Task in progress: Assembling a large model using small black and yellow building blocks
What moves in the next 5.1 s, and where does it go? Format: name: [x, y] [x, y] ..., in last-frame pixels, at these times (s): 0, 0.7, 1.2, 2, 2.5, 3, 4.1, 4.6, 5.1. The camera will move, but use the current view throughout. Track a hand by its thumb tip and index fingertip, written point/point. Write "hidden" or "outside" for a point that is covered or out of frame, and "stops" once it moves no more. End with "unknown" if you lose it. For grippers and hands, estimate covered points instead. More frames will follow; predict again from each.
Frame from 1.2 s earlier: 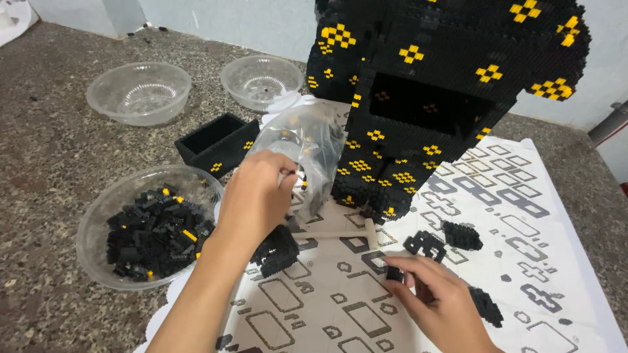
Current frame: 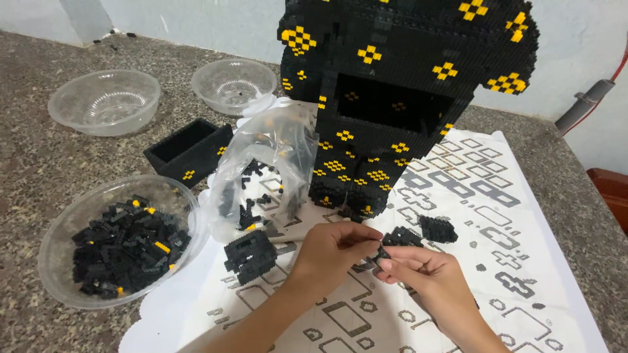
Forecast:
small white plastic hammer: [290, 240] [290, 240] [290, 240] [290, 240] [356, 231] [370, 246] [362, 254] [362, 244] [382, 250]
left hand: [377, 244]/[381, 241] [376, 245]/[380, 240] [377, 247]/[381, 244] [369, 243]/[374, 241] [350, 226]/[350, 231] [365, 249]/[369, 260] [369, 254]/[364, 264] [364, 244]/[365, 245] [378, 250]/[376, 260]
right hand: [384, 264]/[380, 251] [384, 263]/[379, 250] [381, 267]/[377, 255] [380, 268]/[374, 251] [375, 272]/[371, 248] [378, 270]/[377, 240] [378, 270]/[375, 239] [378, 270]/[374, 245] [378, 271]/[375, 239]

